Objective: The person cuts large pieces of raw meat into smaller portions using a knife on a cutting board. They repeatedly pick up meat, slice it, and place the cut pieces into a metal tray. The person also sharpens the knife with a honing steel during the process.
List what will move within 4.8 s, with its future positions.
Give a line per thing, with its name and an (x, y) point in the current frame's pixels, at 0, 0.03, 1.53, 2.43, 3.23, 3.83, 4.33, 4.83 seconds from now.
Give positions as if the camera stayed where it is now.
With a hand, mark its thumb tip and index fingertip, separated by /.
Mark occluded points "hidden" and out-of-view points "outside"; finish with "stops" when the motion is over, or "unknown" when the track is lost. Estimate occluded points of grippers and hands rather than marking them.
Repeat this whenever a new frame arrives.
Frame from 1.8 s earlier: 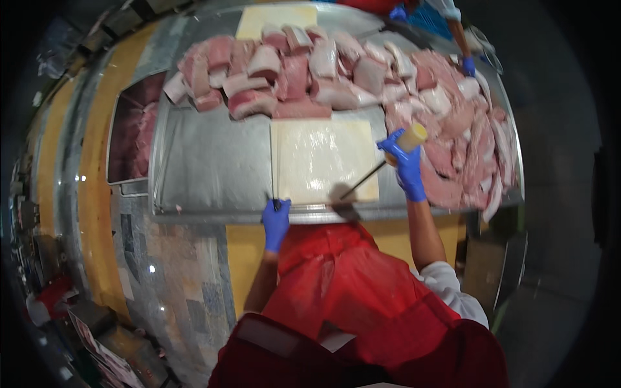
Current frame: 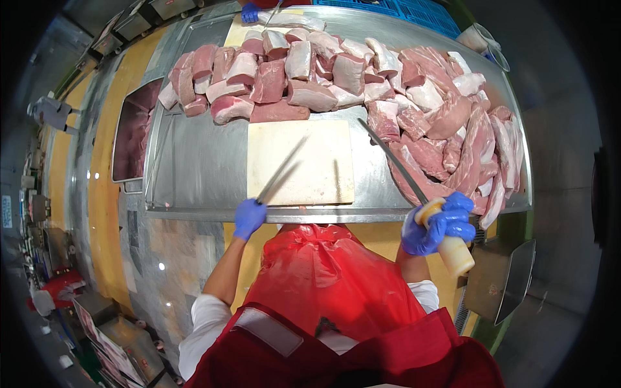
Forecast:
large knife with black handle: (279, 173) (271, 173) (285, 168) (277, 178) (188, 170) (188, 162) (173, 160) (188, 178)
honing steel with cream and yellow handle: (412, 184) (413, 185) (365, 163) (340, 198) (290, 175) (280, 166) (281, 161) (268, 133)
left hand: (274, 204)/(268, 208) (263, 207)/(257, 212) (275, 204)/(270, 211) (270, 212)/(265, 220) (229, 184)/(231, 189) (241, 182)/(233, 186) (236, 182)/(231, 179) (218, 195)/(215, 202)
right hand: (431, 208)/(438, 224) (434, 210)/(440, 226) (418, 159)/(415, 160) (382, 212)/(379, 211) (336, 168)/(337, 162) (339, 147)/(338, 140) (342, 151)/(341, 143) (338, 141)/(341, 135)

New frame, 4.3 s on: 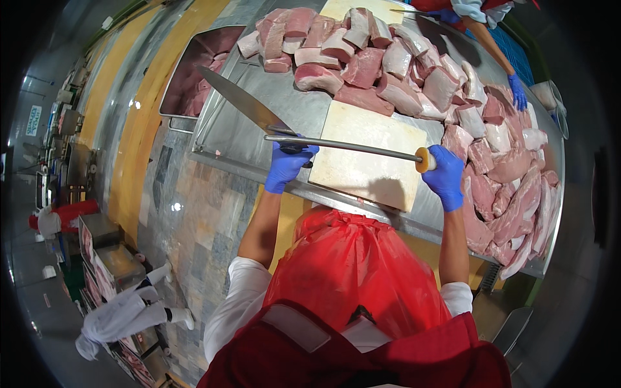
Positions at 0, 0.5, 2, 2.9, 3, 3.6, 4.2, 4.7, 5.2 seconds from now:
large knife with black handle: (251, 109) (257, 133) (267, 125) (197, 83) (213, 96) (182, 136) (217, 92) (215, 60) (162, 75)
honing steel with cream and yellow handle: (364, 149) (365, 118) (368, 117) (357, 140) (356, 138) (368, 103) (361, 119) (361, 129) (358, 127)
left hand: (313, 155)/(310, 151) (283, 160)/(278, 167) (281, 154)/(276, 156) (289, 118)/(277, 125) (299, 133)/(289, 134) (290, 110)/(280, 121) (301, 106)/(295, 114) (294, 104)/(279, 110) (276, 100)/(259, 106)
right hand: (424, 162)/(427, 155) (430, 154)/(435, 150) (439, 147)/(446, 143) (429, 152)/(435, 147) (427, 151)/(433, 147) (433, 148)/(439, 140) (427, 151)/(433, 146) (433, 157)/(439, 148) (436, 155)/(442, 152)

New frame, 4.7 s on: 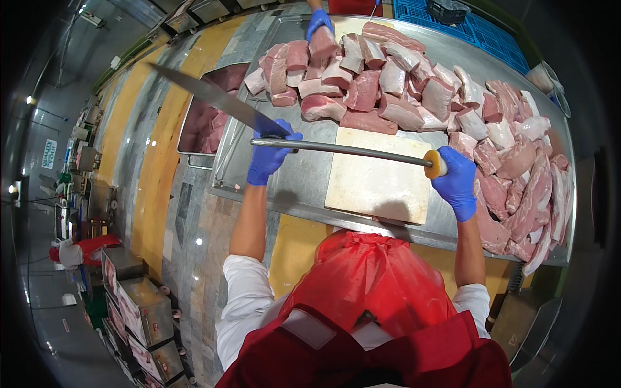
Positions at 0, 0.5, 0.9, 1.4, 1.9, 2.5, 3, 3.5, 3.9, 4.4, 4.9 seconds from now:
large knife with black handle: (225, 103) (181, 120) (301, 154) (275, 125) (278, 84) (284, 98) (284, 104) (294, 160) (249, 108) (255, 152) (288, 191)
honing steel with cream and yellow handle: (364, 151) (361, 150) (369, 131) (379, 140) (372, 138) (381, 116) (379, 140) (374, 128) (370, 146) (419, 144) (463, 163)
left hand: (300, 136)/(288, 143) (284, 134)/(269, 141) (288, 176)/(283, 175) (300, 132)/(294, 142) (300, 137)/(294, 133) (288, 137)/(286, 139) (297, 146)/(292, 150) (281, 182)/(277, 182) (298, 137)/(294, 141) (261, 184)/(258, 188) (302, 222)/(298, 227)
right hand: (434, 166)/(437, 157) (436, 164)/(441, 159) (442, 157)/(447, 152) (436, 161)/(440, 155) (433, 157)/(437, 155) (433, 146)/(437, 143) (441, 166)/(445, 164) (437, 171)/(444, 154) (427, 175)/(426, 164) (442, 192)/(445, 186) (486, 189)/(488, 184)

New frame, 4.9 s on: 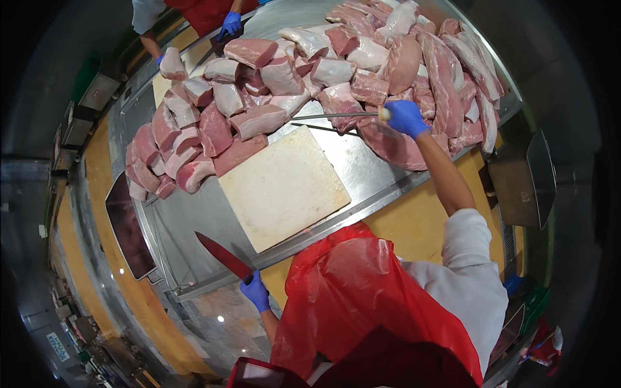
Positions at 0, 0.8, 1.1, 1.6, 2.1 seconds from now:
large knife with black handle: (226, 258) (237, 267) (230, 255) (220, 254) (260, 203)
honing steel with cream and yellow handle: (347, 115) (328, 93) stops
small rectangular chunk of raw meat: (370, 87) (364, 93) (366, 91) (308, 159) (297, 173)
left hand: (257, 272)/(257, 278) (270, 276)/(272, 283) (260, 268)/(262, 272) (254, 265)/(259, 270) (271, 229)/(258, 215)
right hand: (388, 119)/(388, 112) (366, 103)/(369, 79) (365, 96)/(372, 86) (306, 179)/(320, 145) (297, 171)/(290, 147)

